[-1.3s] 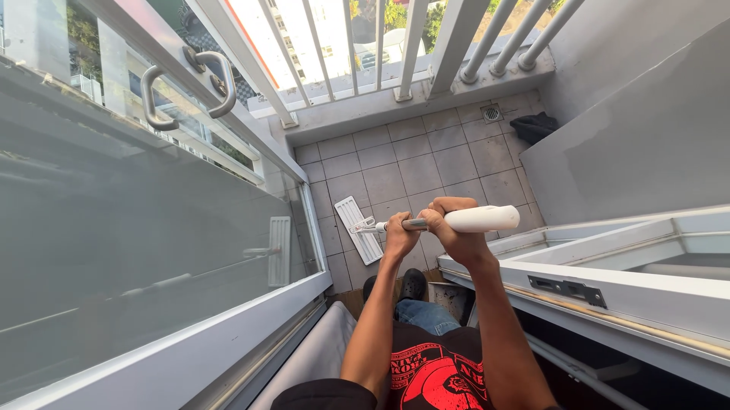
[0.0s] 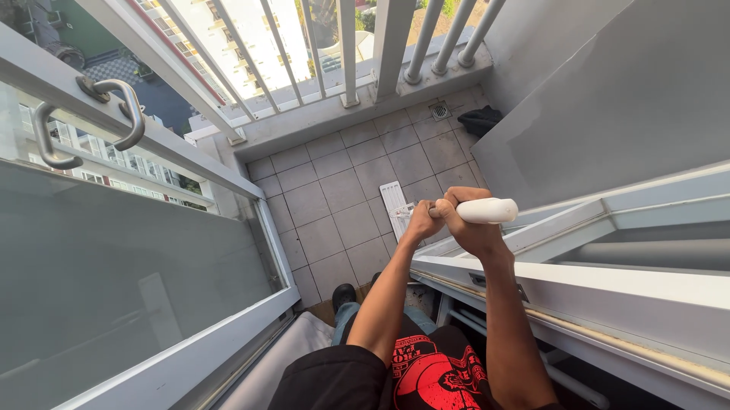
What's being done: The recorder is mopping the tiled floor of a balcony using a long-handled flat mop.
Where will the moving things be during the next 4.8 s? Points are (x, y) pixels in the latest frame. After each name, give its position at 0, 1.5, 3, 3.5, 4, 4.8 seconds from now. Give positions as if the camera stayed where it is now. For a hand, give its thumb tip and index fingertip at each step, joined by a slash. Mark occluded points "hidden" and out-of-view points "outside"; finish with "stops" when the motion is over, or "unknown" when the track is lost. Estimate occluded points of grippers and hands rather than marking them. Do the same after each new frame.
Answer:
white long-handled flat mop: (436, 212) (312, 240) (420, 200) (369, 206) (309, 223) (305, 229)
left hand: (446, 214)/(440, 217) (333, 228)/(320, 247) (430, 202)/(419, 209) (383, 197)/(369, 214) (327, 223)/(322, 228) (323, 226)/(315, 235)
right hand: (437, 202)/(454, 219) (306, 224)/(322, 246) (425, 188)/(440, 207) (373, 192)/(387, 213) (293, 207)/(307, 225) (292, 214)/(310, 233)

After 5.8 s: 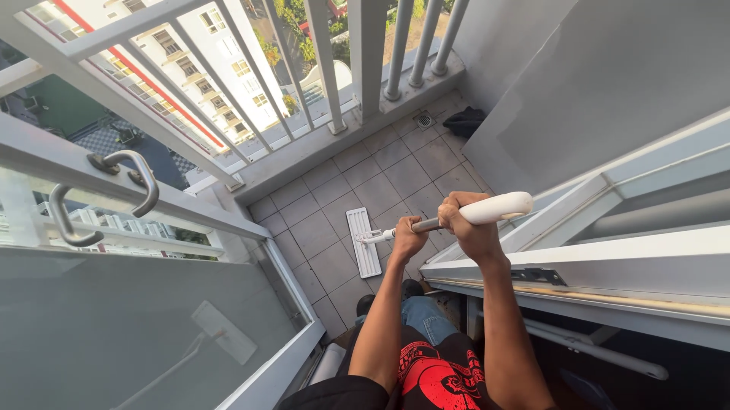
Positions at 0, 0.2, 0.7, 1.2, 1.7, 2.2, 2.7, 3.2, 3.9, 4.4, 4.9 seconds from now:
white long-handled flat mop: (427, 225) (442, 218) (413, 218) (349, 233) (301, 263) (299, 268) (299, 267) (341, 254) (410, 209) (427, 201) (392, 213)
left hand: (426, 228)/(421, 236) (439, 224)/(433, 230) (424, 216)/(424, 220) (368, 220)/(369, 226) (328, 249)/(321, 258) (323, 257)/(319, 267) (320, 257)/(320, 264) (350, 251)/(350, 257) (417, 212)/(414, 221) (439, 205)/(438, 210) (416, 206)/(414, 207)
right hand: (445, 208)/(452, 226) (458, 201)/(467, 220) (408, 209)/(420, 223) (321, 235)/(343, 249) (274, 250)/(295, 265) (270, 257)/(297, 270) (271, 259)/(282, 265) (334, 243)/(355, 254) (412, 190)/(426, 204) (425, 190)/(446, 199) (377, 211)/(400, 220)

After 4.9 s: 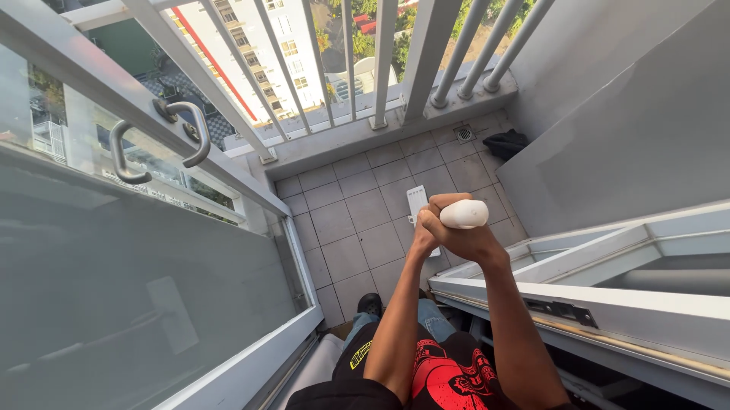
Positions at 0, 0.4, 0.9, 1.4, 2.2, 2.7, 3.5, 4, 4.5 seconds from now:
white long-handled flat mop: (433, 220) (359, 229) (321, 244) (351, 239) (444, 229) (475, 221) (418, 251) (351, 288) (338, 300)
left hand: (455, 219)/(453, 219) (376, 221)/(376, 225) (340, 237)/(339, 243) (364, 238)/(361, 246) (449, 235)/(449, 238) (482, 226)/(484, 230) (428, 245)/(430, 248) (367, 276)/(369, 278) (358, 289)/(357, 292)
right hand: (424, 214)/(445, 228) (352, 222)/(376, 234) (307, 236)/(329, 246) (350, 230)/(369, 241) (456, 218)/(475, 232) (487, 210)/(509, 222) (414, 241)/(442, 258) (338, 287)/(367, 301) (320, 306)/(343, 317)

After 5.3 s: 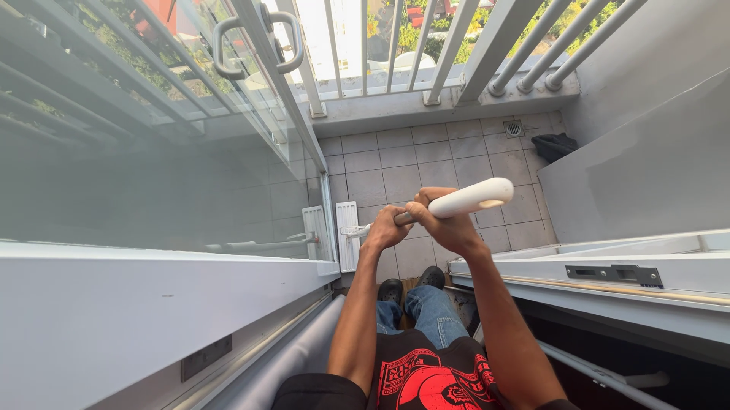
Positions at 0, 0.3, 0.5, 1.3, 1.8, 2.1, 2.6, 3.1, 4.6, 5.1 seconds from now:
white long-handled flat mop: (404, 219) (396, 218) (396, 216) (435, 223) (480, 221) (494, 216) (510, 210) (500, 209) (435, 236) (489, 232)
left hand: (411, 224)/(411, 223) (406, 222)/(405, 223) (402, 221)/(408, 224) (443, 229)/(436, 234) (475, 229)/(474, 232) (497, 219)/(495, 221) (515, 216)/(517, 216) (502, 212)/(501, 216) (438, 236)/(432, 241) (494, 238)/(494, 237)
right hand: (408, 206)/(427, 221) (397, 205)/(414, 220) (398, 203)/(411, 220) (443, 209)/(467, 222) (493, 213)/(520, 220) (507, 209)/(531, 212) (517, 207)/(539, 212) (512, 189)/(534, 208) (449, 232)/(477, 242) (504, 234)/(505, 233)

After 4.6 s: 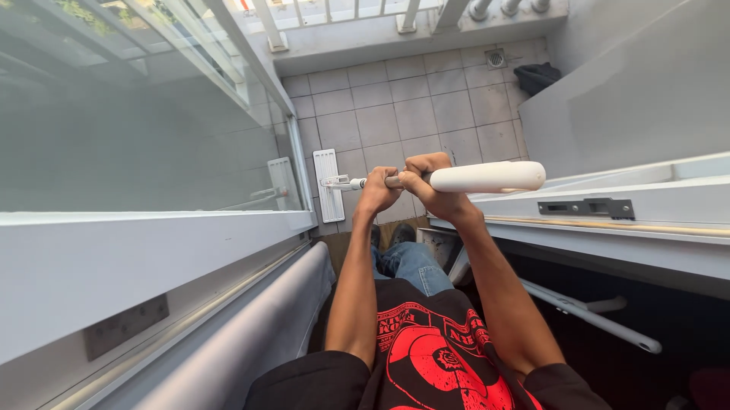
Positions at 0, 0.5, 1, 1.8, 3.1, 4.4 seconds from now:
white long-handled flat mop: (394, 181) (448, 174) (497, 170) (464, 145) (389, 181) (404, 187)
left hand: (401, 182)/(394, 188) (457, 180)/(457, 179) (499, 175)/(487, 171) (472, 149)/(471, 148) (396, 183)/(397, 182) (418, 191)/(420, 191)
right hand: (402, 175)/(431, 184) (458, 174)/(460, 173) (497, 172)/(524, 168) (474, 138)/(503, 146) (391, 179)/(414, 185) (409, 189)/(426, 195)

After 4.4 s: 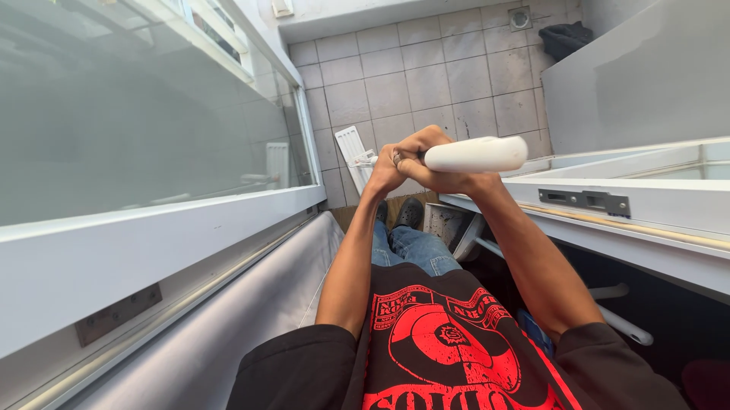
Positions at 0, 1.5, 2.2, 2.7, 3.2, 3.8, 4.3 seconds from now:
white long-handled flat mop: (399, 158) (451, 131) (377, 147) (369, 149) (358, 159) (399, 159) (432, 148)
left hand: (417, 163)/(419, 162) (460, 138)/(458, 137) (386, 152)/(384, 155) (373, 157)/(375, 157) (369, 163)/(369, 165) (406, 167)/(408, 170) (447, 160)/(449, 153)
right hand: (400, 161)/(419, 168) (453, 134)/(477, 137) (370, 139)/(400, 146) (361, 144)/(393, 150) (353, 160)/(381, 164) (407, 162)/(434, 156) (441, 158)/(459, 151)

